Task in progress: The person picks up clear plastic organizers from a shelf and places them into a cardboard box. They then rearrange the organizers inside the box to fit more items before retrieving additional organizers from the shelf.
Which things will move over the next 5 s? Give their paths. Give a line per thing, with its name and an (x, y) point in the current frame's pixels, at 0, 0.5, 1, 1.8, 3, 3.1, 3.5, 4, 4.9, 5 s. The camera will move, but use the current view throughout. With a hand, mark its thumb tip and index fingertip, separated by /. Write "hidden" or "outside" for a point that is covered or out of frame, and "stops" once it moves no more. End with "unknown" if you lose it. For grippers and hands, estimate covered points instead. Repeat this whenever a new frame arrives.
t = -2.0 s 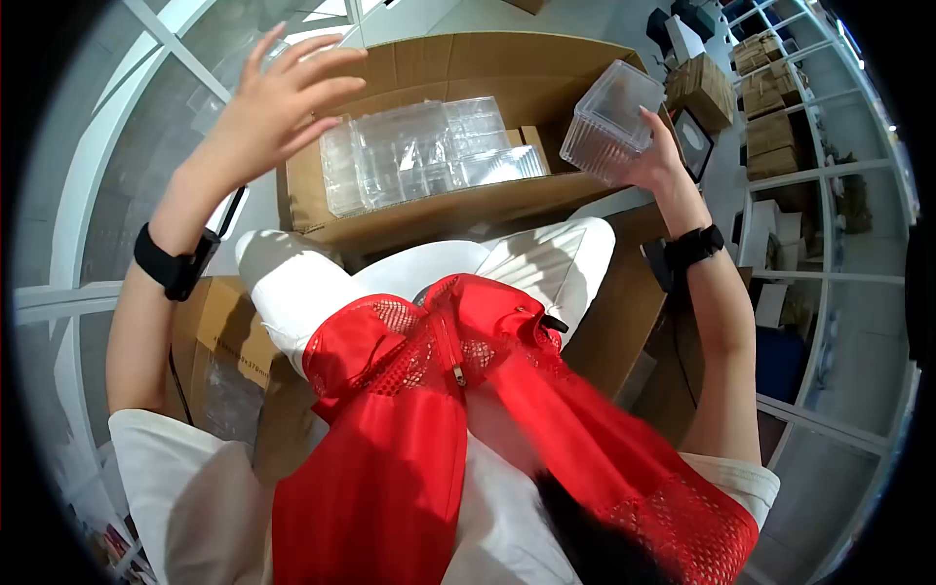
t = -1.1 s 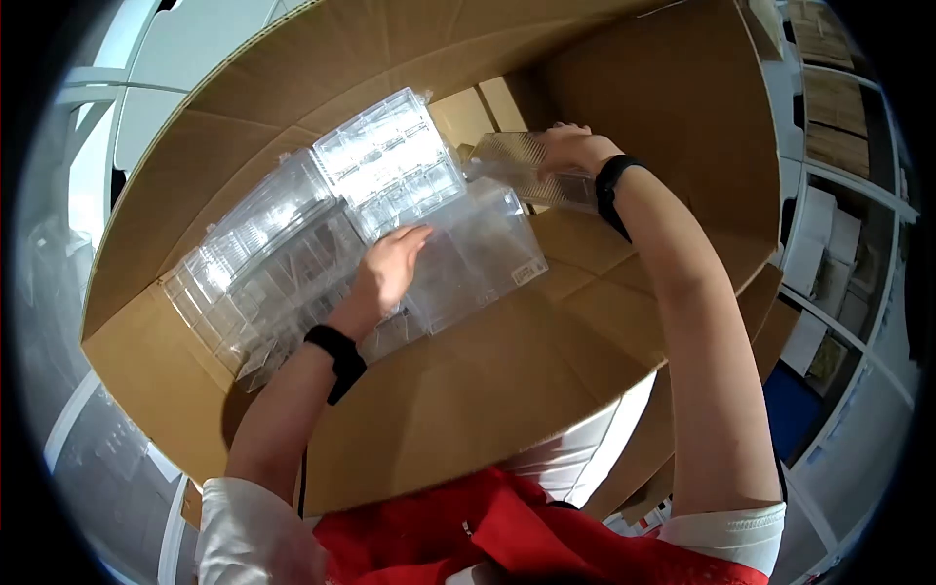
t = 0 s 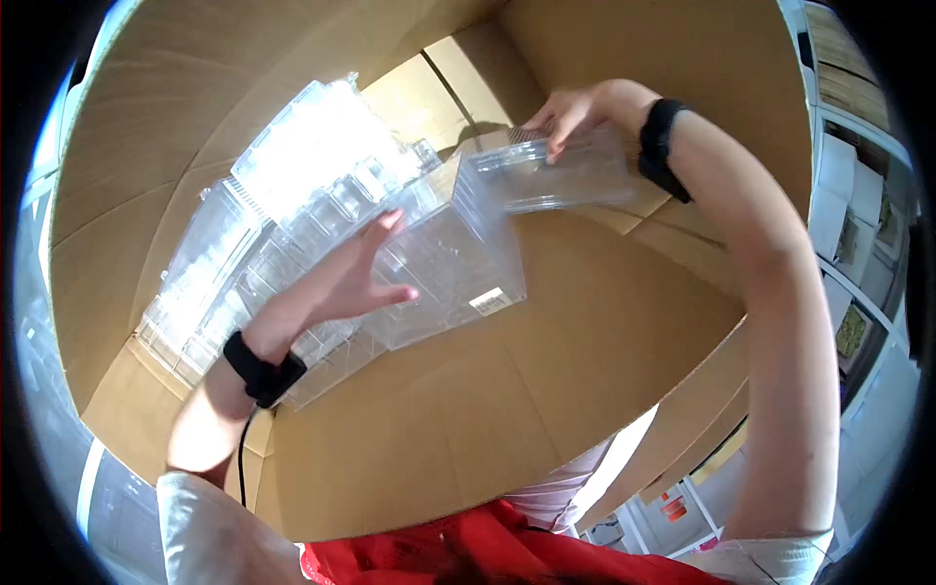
stack of small clear plastic trays: (553, 170) (576, 200) (606, 234) (254, 483) (367, 304) (371, 301) (381, 290) (373, 295) (268, 457) (268, 457)
stack of clear plastic bins with white label: (439, 256) (440, 269) (425, 312) (185, 421) (143, 393) (143, 390) (142, 385) (142, 393) (154, 365) (154, 368)
left hand: (418, 294)/(403, 210) (388, 295)/(383, 229) (418, 305)/(396, 237) (133, 418)/(112, 382) (211, 389)/(203, 388) (212, 385)/(204, 384) (210, 387)/(204, 386) (211, 388)/(204, 386) (145, 431)/(119, 411) (141, 428)/(128, 402)
right hand: (558, 159)/(530, 140) (579, 182)/(540, 158) (620, 204)/(578, 161) (251, 347)/(271, 293) (472, 264)/(389, 249) (477, 265)/(397, 252) (464, 267)/(398, 250) (442, 265)/(417, 240) (197, 303)/(229, 289) (162, 342)/(185, 289)

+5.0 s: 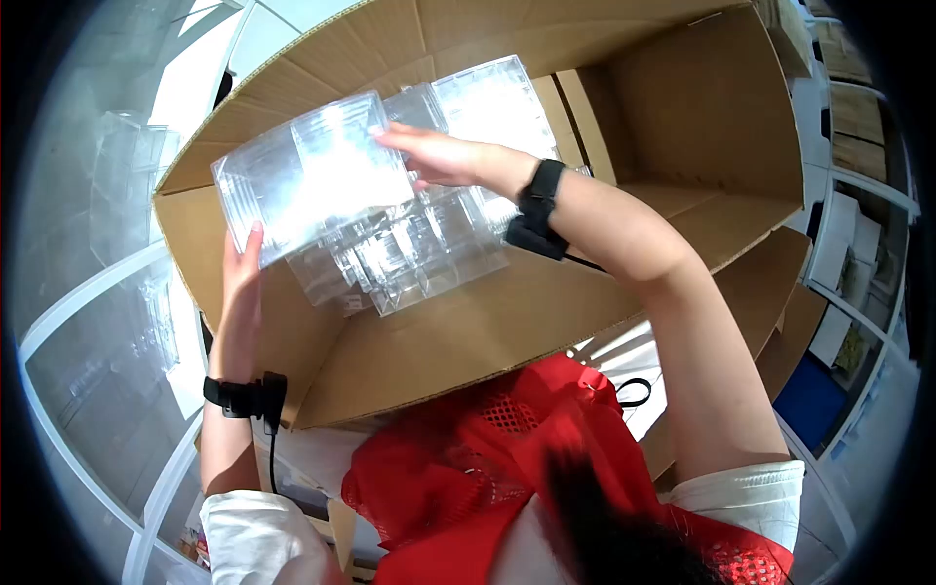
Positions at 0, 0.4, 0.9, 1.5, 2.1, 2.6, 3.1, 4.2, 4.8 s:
stack of clear plastic bins with white label: (312, 177) (454, 130) (570, 186) (544, 196) (543, 204) stops
left hand: (256, 223)/(237, 209) (386, 204)/(363, 183) (535, 219)/(518, 221) (516, 249)/(533, 216) (468, 247)/(469, 228) (393, 447)/(395, 406) (534, 265)/(553, 244) (200, 426)/(190, 402) (148, 367)/(163, 355)
right hand: (384, 133)/(387, 130) (554, 108)/(544, 77) (631, 172)/(624, 166) (587, 191)/(610, 179) (560, 182)/(582, 186) (609, 379)/(576, 346) (604, 335)/(578, 322) (589, 343)/(575, 325) (453, 383)/(438, 362)

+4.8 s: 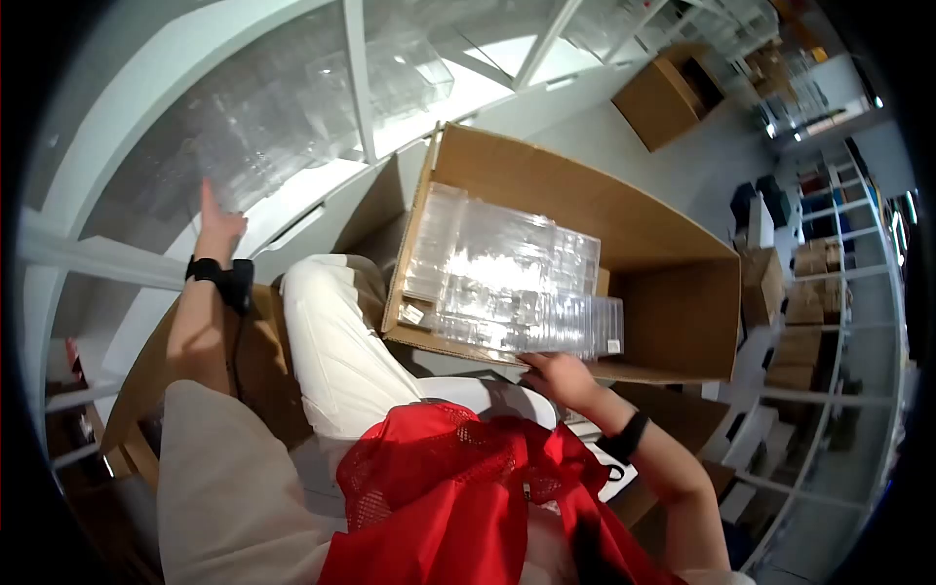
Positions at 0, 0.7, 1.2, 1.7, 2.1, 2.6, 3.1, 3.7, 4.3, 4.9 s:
stack of clear divided organizer drawers: (241, 146) (250, 151) (250, 178) (274, 198) (389, 272) (586, 285) (678, 295) (648, 294) (601, 288) (603, 289)
left hand: (221, 184)/(219, 199) (211, 176)/(222, 189) (201, 222)/(221, 227) (230, 294)/(236, 273) (251, 347)/(250, 294) (520, 324)/(509, 249) (663, 302)/(650, 284) (651, 299)/(625, 283) (596, 292)/(573, 291) (588, 294)/(565, 288)
right hand: (530, 377)/(526, 361) (462, 377)/(458, 370) (388, 321)/(401, 306) (356, 156)/(388, 165) (557, 259)/(490, 257) (693, 321)/(634, 309) (723, 303)/(706, 302) (680, 298)/(672, 300) (630, 296)/(627, 295) (635, 302)/(634, 298)

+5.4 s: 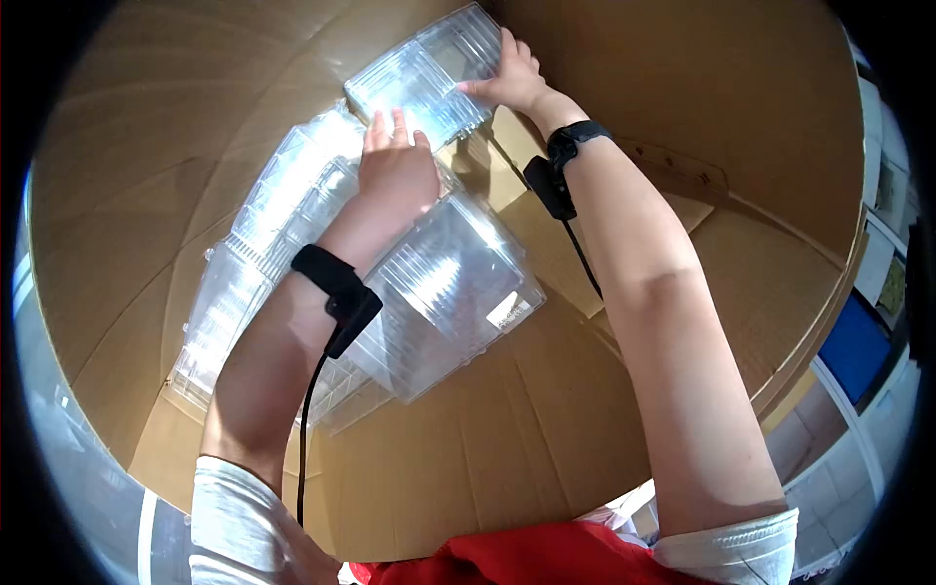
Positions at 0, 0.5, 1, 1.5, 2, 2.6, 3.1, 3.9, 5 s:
stack of clear divided organizer drawers: (427, 78) (434, 79) (459, 79) (446, 84) (447, 80) (452, 80) (477, 83) (502, 104) (514, 113)
left hand: (428, 168)/(411, 133) (400, 158)/(403, 118) (408, 103)/(395, 106) (442, 107)/(423, 100) (369, 197)/(379, 143) (358, 236)/(338, 165) stops
right hand: (461, 92)/(501, 28) (496, 57)/(519, 46) (544, 72)/(542, 77) (514, 63)/(517, 56) (499, 127)/(487, 127) (461, 124)/(454, 126) (511, 125)/(508, 134) (526, 123)/(537, 106) (531, 127)/(552, 128)

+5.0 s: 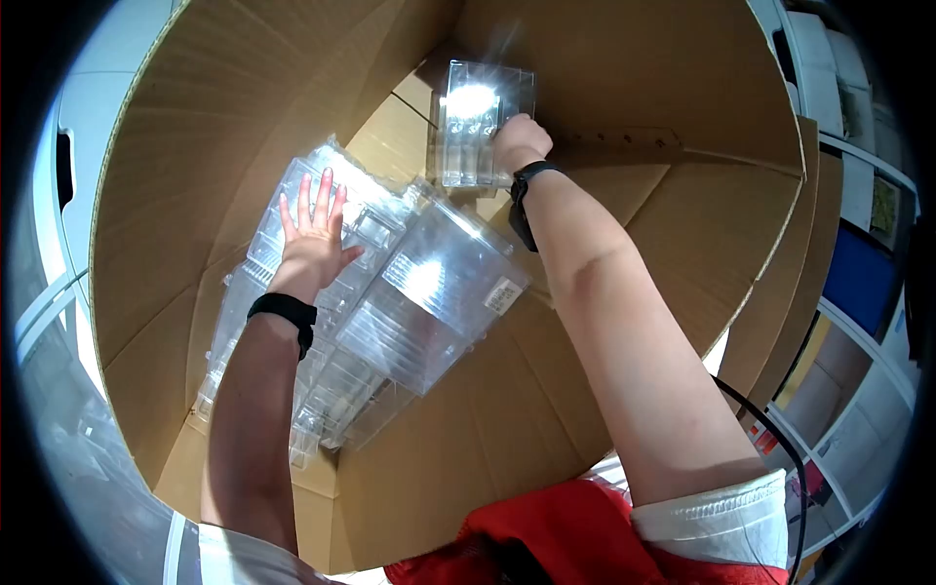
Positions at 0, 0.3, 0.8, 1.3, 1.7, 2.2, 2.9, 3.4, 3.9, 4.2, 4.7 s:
stack of clear divided organizer drawers: (483, 124) (483, 126) (481, 126) (479, 127) (480, 127) (467, 115) (430, 98) (436, 113) (433, 106) (429, 118) (430, 142)
right hand: (499, 134)/(518, 132) (501, 134)/(510, 134) (503, 136)/(506, 136) (473, 108)/(517, 105) (495, 109)/(506, 131) (513, 111)/(501, 121) (470, 126)/(456, 116) (467, 130)/(456, 142) (467, 95)/(458, 67) (422, 115)/(411, 77) (413, 132)/(416, 109)

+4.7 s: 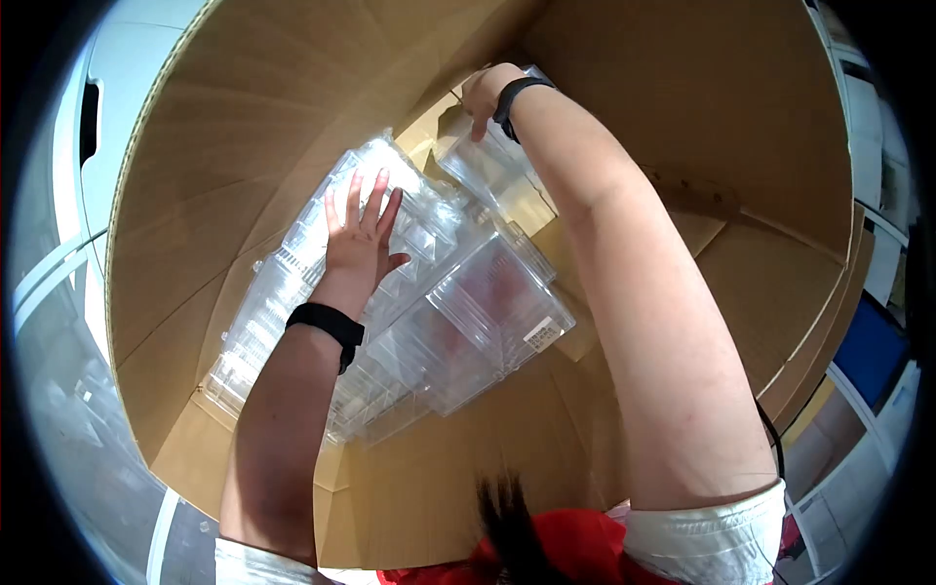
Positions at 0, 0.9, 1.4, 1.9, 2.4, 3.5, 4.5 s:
stack of clear divided organizer drawers: (490, 154) (516, 124) (524, 126) (564, 174) (551, 196) (549, 284) (545, 308)
right hand: (476, 142)/(480, 116) (565, 125)/(561, 139) (554, 138)/(554, 155) (589, 183)/(591, 189) (553, 133)/(570, 138) (462, 204)/(502, 212) outside/(425, 570)

